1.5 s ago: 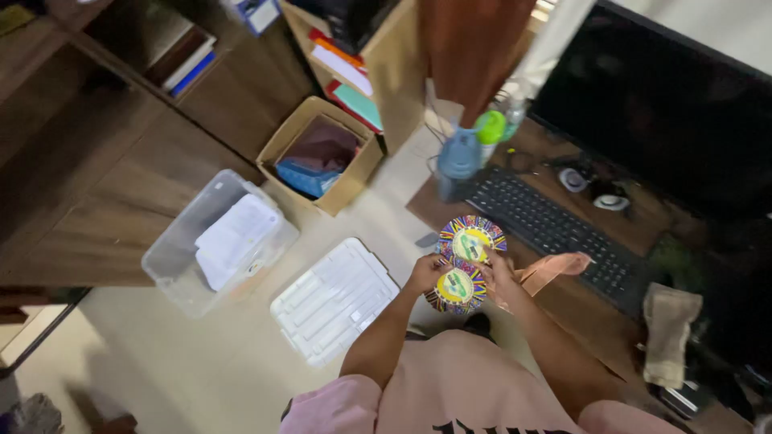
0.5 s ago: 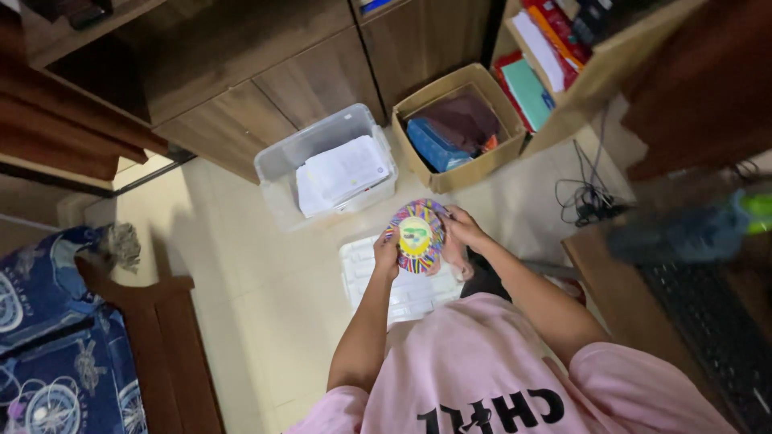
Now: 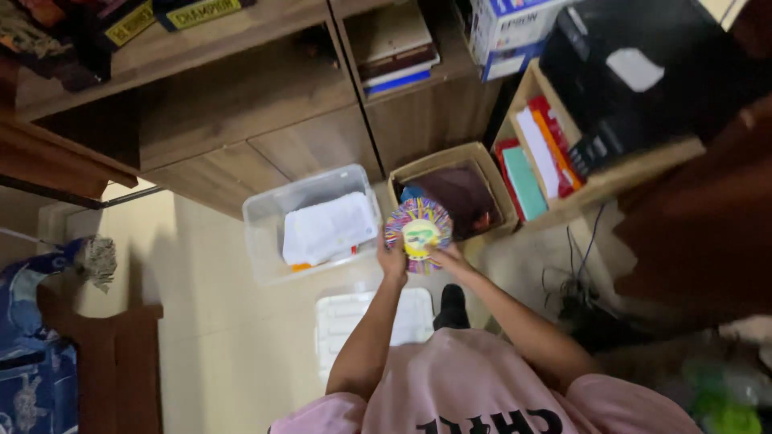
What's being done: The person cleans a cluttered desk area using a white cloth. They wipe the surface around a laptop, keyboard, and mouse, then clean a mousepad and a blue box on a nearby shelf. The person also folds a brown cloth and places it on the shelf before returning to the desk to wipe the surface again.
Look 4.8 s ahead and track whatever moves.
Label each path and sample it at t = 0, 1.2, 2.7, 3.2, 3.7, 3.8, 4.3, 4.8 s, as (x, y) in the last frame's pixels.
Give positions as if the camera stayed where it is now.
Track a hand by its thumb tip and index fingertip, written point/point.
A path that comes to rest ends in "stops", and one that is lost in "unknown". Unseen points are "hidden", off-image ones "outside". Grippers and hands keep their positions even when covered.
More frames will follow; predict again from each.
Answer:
multicolored rosette medal with pink ribbon: (422, 215) (453, 60) (363, 8) outside stops
multicolored rosette medal with pink ribbon: (420, 237) (388, 142) (379, 144) (418, 120) (457, 92) (450, 72) (459, 76) (452, 84)
blue rosette medal with patterned lanyard: hidden hidden hidden (371, 74) (383, 84) (383, 87) (377, 88) (385, 80)
left hand: (398, 233)/(386, 226) (367, 123)/(369, 123) (353, 114)/(355, 113) (391, 99)/(390, 95) (387, 109)/(384, 106) (386, 110)/(383, 108) (380, 116)/(377, 115) (386, 108)/(383, 105)
right hand: (428, 246)/(428, 235) (473, 86)/(477, 75) (382, 30)/(383, 15) (426, 93)/(427, 92) (467, 63)/(466, 60) (459, 43)/(458, 39) outside (428, 7)/outside

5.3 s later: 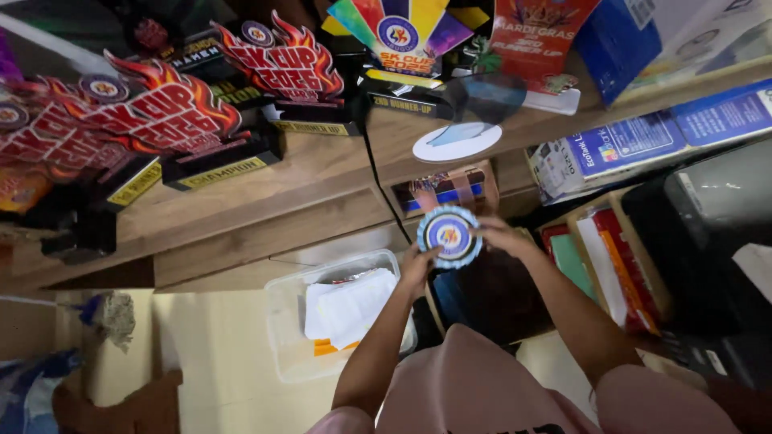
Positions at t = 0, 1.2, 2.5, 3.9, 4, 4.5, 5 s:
blue rosette medal with patterned lanyard: (449, 236) (452, 205) (464, 236) stops
left hand: (441, 248)/(438, 237) (434, 241)/(436, 226) (493, 397)/(491, 376) outside outside outside outside
right hand: (467, 229)/(464, 230) (454, 174)/(464, 162) (556, 361)/(555, 359) outside/(448, 433) outside outside outside

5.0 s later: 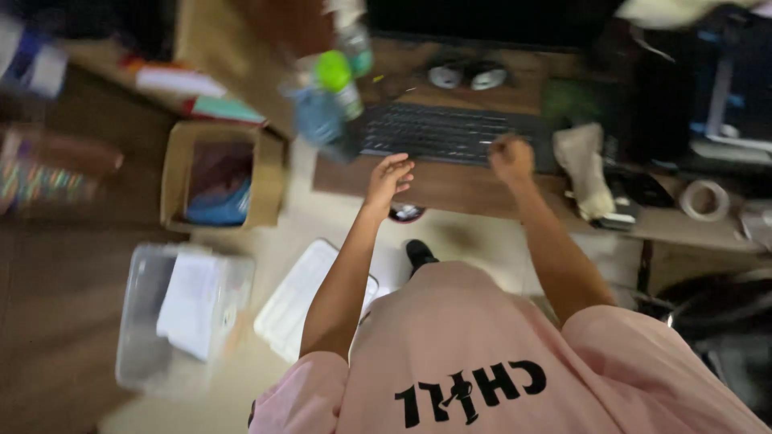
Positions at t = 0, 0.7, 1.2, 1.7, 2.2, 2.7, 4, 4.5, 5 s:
off-white cloth: (584, 169) (588, 137) (560, 145) (542, 113) (345, 174) (239, 359) outside outside outside
left hand: (407, 167)/(407, 158) (519, 145)/(518, 140) (543, 139)/(526, 127) (528, 115)/(515, 66) (314, 187)/(279, 156) (199, 389)/(210, 368) outside outside outside
right hand: (495, 149)/(496, 144) (597, 152)/(608, 141) (581, 134)/(573, 124) (546, 112)/(550, 88) (333, 156)/(323, 151) (228, 335)/(226, 336) outside outside outside

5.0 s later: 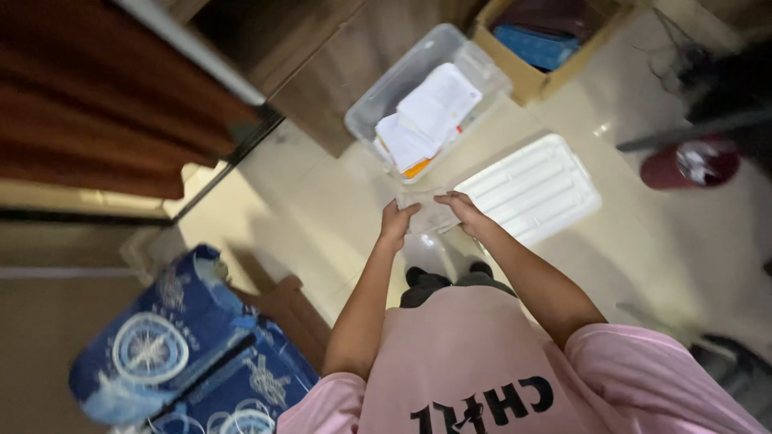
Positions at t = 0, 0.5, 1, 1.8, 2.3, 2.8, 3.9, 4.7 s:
off-white cloth: (427, 212) (582, 246) outside outside outside outside outside outside
left hand: (418, 206)/(417, 198) (587, 238)/(587, 231) outside outside outside outside outside outside
right hand: (435, 199)/(439, 195) (588, 242)/(576, 238) outside outside outside outside outside outside

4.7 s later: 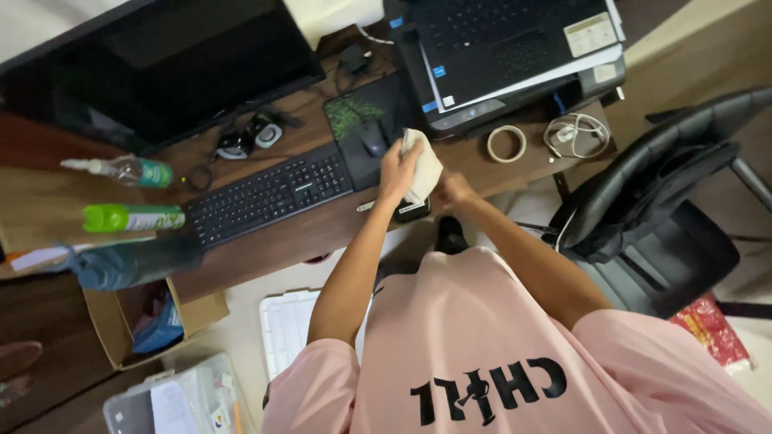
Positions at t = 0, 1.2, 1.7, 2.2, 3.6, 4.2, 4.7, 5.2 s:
off-white cloth: (421, 166) (475, 137) (479, 135) (492, 156) (479, 211) (470, 149) (495, 137) (490, 129)
roll of masking tape: (505, 143) (431, 161) (437, 159) (448, 156) (463, 156) (439, 160) (446, 166) (458, 158)
black hole punch: (413, 205) (390, 184) stops
left hand: (419, 142)/(418, 148) (433, 185)/(432, 183) (439, 186)/(436, 180) (451, 180)/(448, 176) (456, 175)/(454, 166) (448, 181)/(439, 174) (452, 178)/(446, 175) (458, 174)/(453, 172)
right hand: (439, 168)/(429, 182) (450, 156)/(462, 121) (452, 158)/(457, 127) (472, 171)/(474, 148) (475, 181)/(480, 170) (476, 123)/(484, 104) (507, 84)/(519, 62) (509, 74)/(515, 56)

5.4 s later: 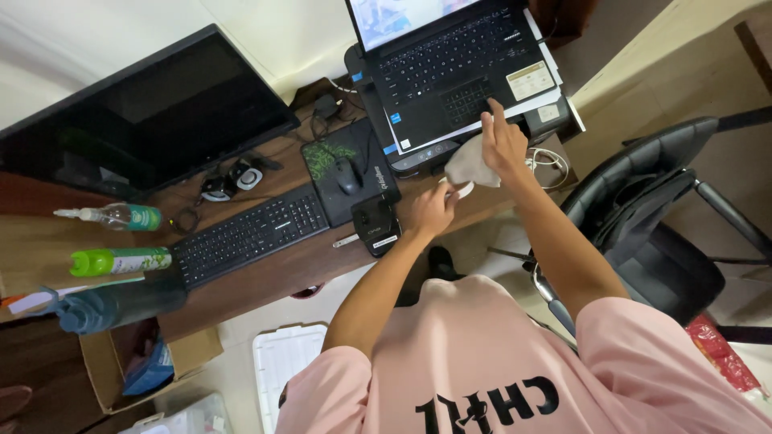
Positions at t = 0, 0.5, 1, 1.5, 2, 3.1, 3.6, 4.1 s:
off-white cloth: (472, 165) (477, 168) (475, 163) (468, 184) (461, 235) (446, 207) (438, 191) (441, 163)
roll of masking tape: (456, 188) (457, 191) (452, 191) (440, 195) (439, 212) (424, 206) (435, 209) (422, 210)
left hand: (456, 196)/(451, 192) (458, 198)/(452, 193) (454, 198)/(448, 195) (445, 204)/(440, 200) (438, 214)/(433, 219) (434, 220)/(427, 211) (442, 235)/(438, 216) (433, 238)/(431, 221)
right hand: (486, 113)/(490, 98) (488, 117)/(497, 104) (484, 113)/(494, 97) (481, 156)/(485, 151) (447, 217)/(451, 211) (454, 223)/(452, 199) (453, 207)/(451, 186) (453, 182)/(450, 158)

